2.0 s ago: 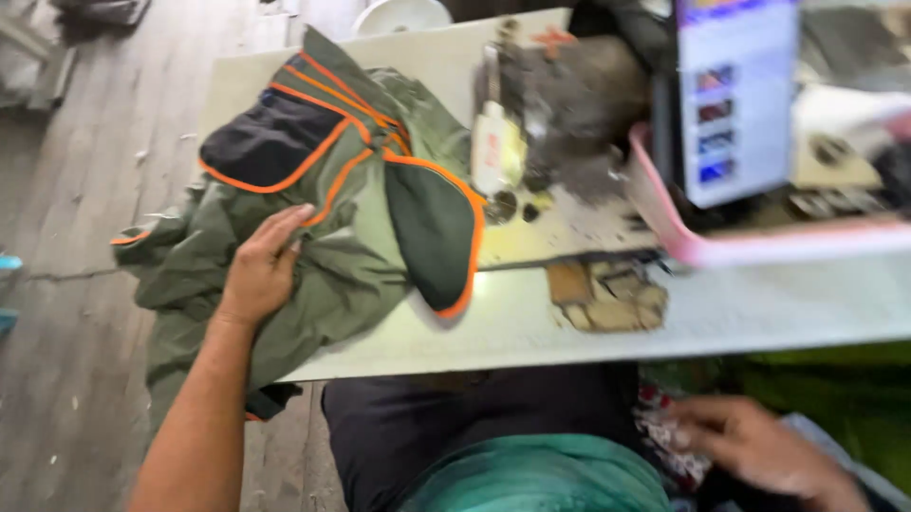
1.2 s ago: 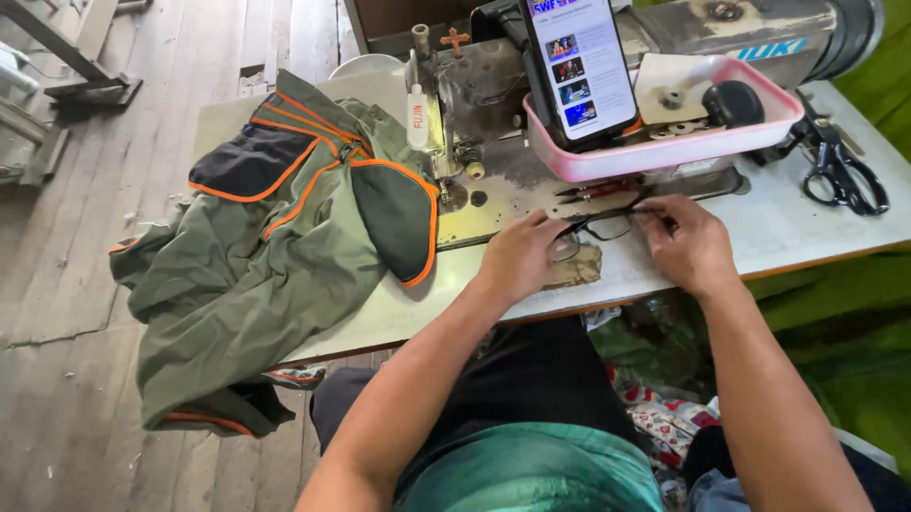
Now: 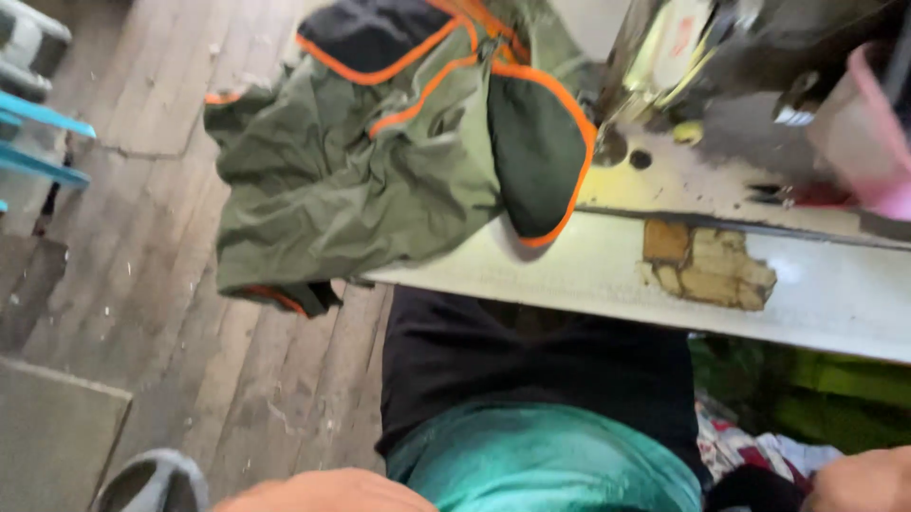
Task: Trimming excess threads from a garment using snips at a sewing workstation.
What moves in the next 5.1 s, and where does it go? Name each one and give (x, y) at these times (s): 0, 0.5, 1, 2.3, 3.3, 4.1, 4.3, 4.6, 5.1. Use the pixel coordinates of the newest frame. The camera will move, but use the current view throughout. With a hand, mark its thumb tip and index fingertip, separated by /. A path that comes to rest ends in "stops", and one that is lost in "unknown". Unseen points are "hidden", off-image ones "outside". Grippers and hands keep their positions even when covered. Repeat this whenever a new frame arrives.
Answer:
olive green shorts with orange trim: (399, 142) (399, 142) (399, 142) (406, 123) (405, 158) (425, 162) (428, 155) (417, 151) (397, 170)

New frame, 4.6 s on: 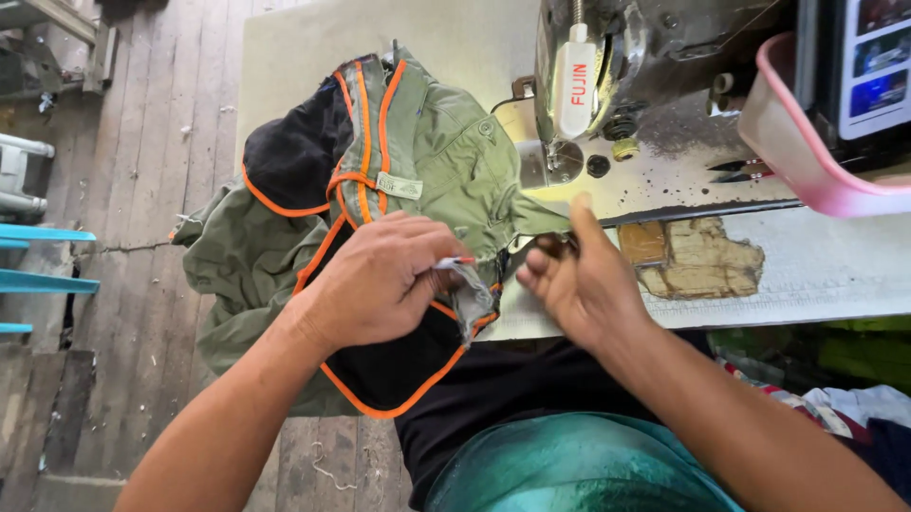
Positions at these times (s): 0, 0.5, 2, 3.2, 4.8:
olive green shorts with orange trim: (370, 213) (358, 238) (356, 241) (362, 235) (372, 235)
left hand: (442, 276)/(462, 264) (482, 239)/(474, 239) (499, 239)/(498, 254) (544, 274)/(543, 275) (564, 282)/(576, 289)
right hand: (581, 201)/(548, 227) (513, 228)/(510, 227) (525, 246)/(528, 257) (556, 271)/(567, 278) (742, 167)/(722, 168)

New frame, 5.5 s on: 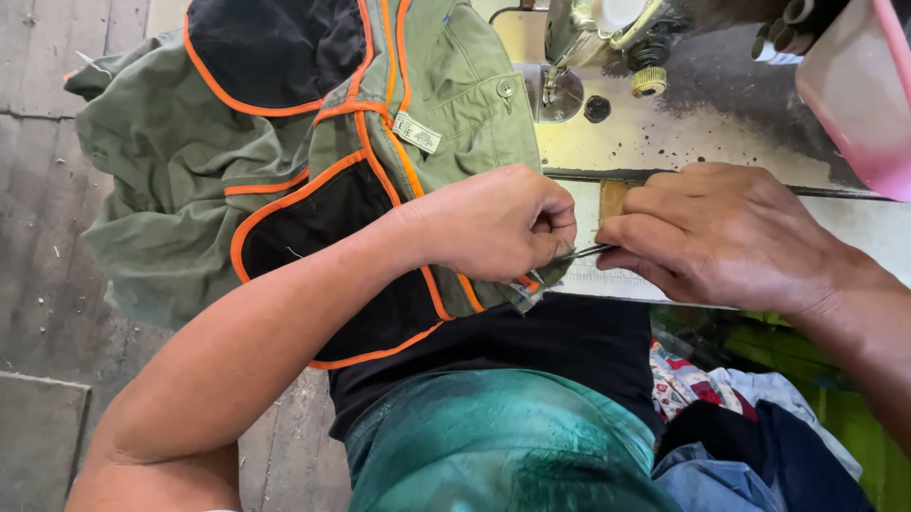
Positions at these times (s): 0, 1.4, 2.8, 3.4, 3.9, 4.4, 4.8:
red-handled thread snips: (595, 250) (583, 255) (603, 279) (597, 263) (669, 196) (634, 300) (615, 268)
left hand: (550, 242)/(543, 255) (545, 244)/(545, 258) (556, 201)/(554, 209) (577, 202)/(570, 211) (558, 180)/(545, 195) (532, 298)/(524, 254) (502, 219)/(498, 221)
right hand: (600, 253)/(613, 233) (602, 257)/(596, 234) (576, 254)/(606, 275) (577, 237)/(600, 264) (658, 228)/(627, 218) (587, 311)/(567, 306) (546, 277)/(553, 217)

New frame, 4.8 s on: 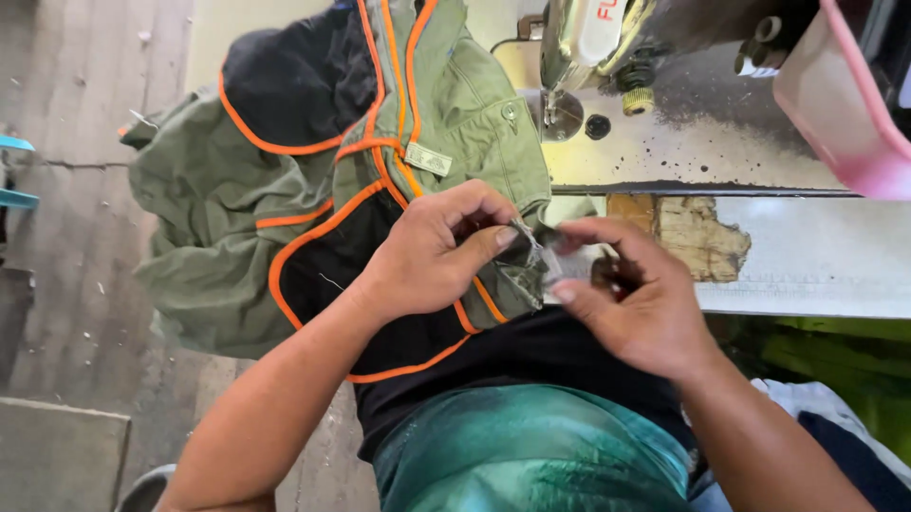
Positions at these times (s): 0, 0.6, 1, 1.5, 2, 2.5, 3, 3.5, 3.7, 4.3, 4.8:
olive green shorts with orange trim: (349, 192) (340, 182) (334, 181) (338, 179) (339, 175) (341, 184) (338, 179) (340, 176) (340, 180) (348, 189) (340, 192)
red-handled thread snips: (615, 273) (585, 233) (588, 233) (597, 246) (601, 249) (598, 251) (592, 258) (612, 243) (604, 253) (611, 269) (622, 246)
left hand: (509, 235)/(505, 237) (490, 232)/(500, 209) (497, 237)/(496, 223) (498, 222)/(497, 225) (525, 225)/(524, 223) (513, 235)/(518, 243) (524, 241)/(538, 247) (528, 255)/(534, 231) (538, 250)/(533, 245) (536, 235)/(543, 242) (534, 243)/(546, 240)
right hand: (554, 287)/(557, 230) (532, 252)/(541, 221) (530, 225)/(549, 223) (535, 243)/(551, 231) (542, 248)/(568, 228) (542, 253)/(544, 248) (543, 261)/(547, 255) (566, 243)/(572, 241) (556, 273)/(561, 255) (565, 258)/(560, 254) (627, 264)/(578, 232)

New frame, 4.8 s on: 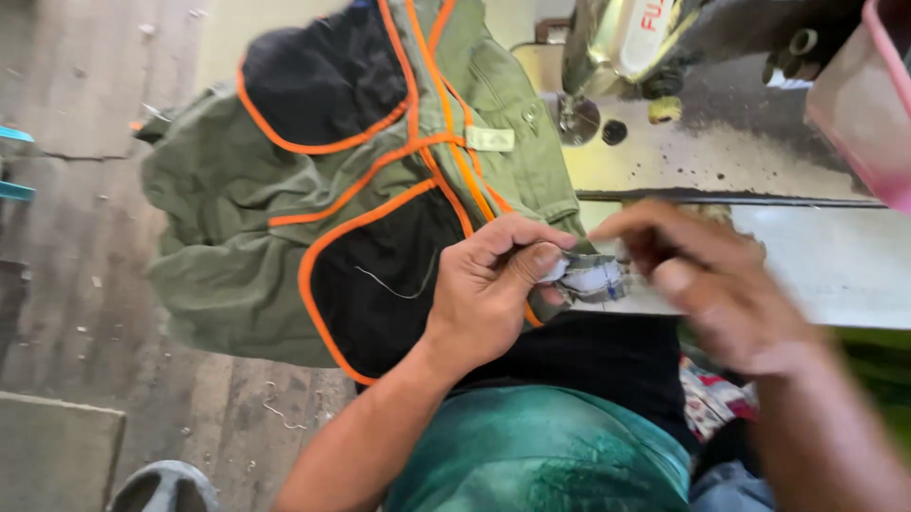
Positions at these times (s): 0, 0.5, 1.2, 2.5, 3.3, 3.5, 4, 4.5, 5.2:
olive green shorts with orange trim: (363, 192) (356, 197) (366, 195) (390, 193) (374, 171) (377, 170) (371, 171) (370, 174) (380, 179)
red-handled thread snips: (648, 252) hidden hidden (595, 355) (664, 234) (654, 262) (627, 338) (623, 337) (674, 292)
left hand: (557, 247)/(569, 244) (594, 265)/(596, 253) (591, 263)/(595, 262) (550, 343)/(519, 353) (582, 265)/(576, 285) (580, 274)/(572, 289) (585, 287)/(582, 294) (560, 290)/(583, 298) (491, 261)/(512, 264)
right hand: (655, 270)/(601, 236) (648, 292)/(625, 253) (686, 254)/(641, 251) (560, 361)/(570, 369) (625, 249)/(614, 259) (729, 337)/(672, 374) (633, 310)/(606, 354) (621, 311)/(616, 358) (619, 287)/(624, 290)

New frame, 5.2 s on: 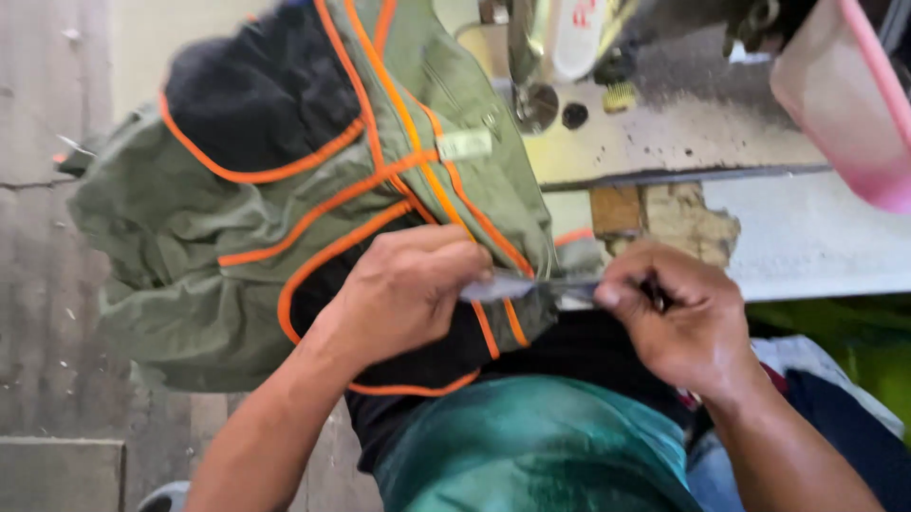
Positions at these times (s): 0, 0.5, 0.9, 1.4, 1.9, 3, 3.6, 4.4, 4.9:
olive green shorts with orange trim: (320, 206) (333, 198) (320, 208) (318, 213) (327, 214) (326, 235) (318, 275) (293, 285) (291, 283)
red-handled thread snips: (652, 293) (620, 267) (619, 266) (594, 289) (585, 257) (580, 314) (526, 191) (476, 178) (478, 184)
left hand: (455, 280)/(478, 282) (425, 315)/(422, 332) (595, 345)/(526, 288) (553, 316)/(529, 296) (523, 269)/(518, 289) (408, 91)/(361, 104) (400, 130)/(378, 115) (415, 222)/(411, 219) (421, 174)/(423, 162)
right hand: (595, 292)/(600, 294) (581, 280)/(579, 229) (585, 267)/(574, 266) (554, 287)/(557, 295) (547, 272)/(551, 289) (559, 328)/(542, 316) (476, 211)/(457, 201) (444, 181)/(449, 183) (437, 209)/(447, 185)

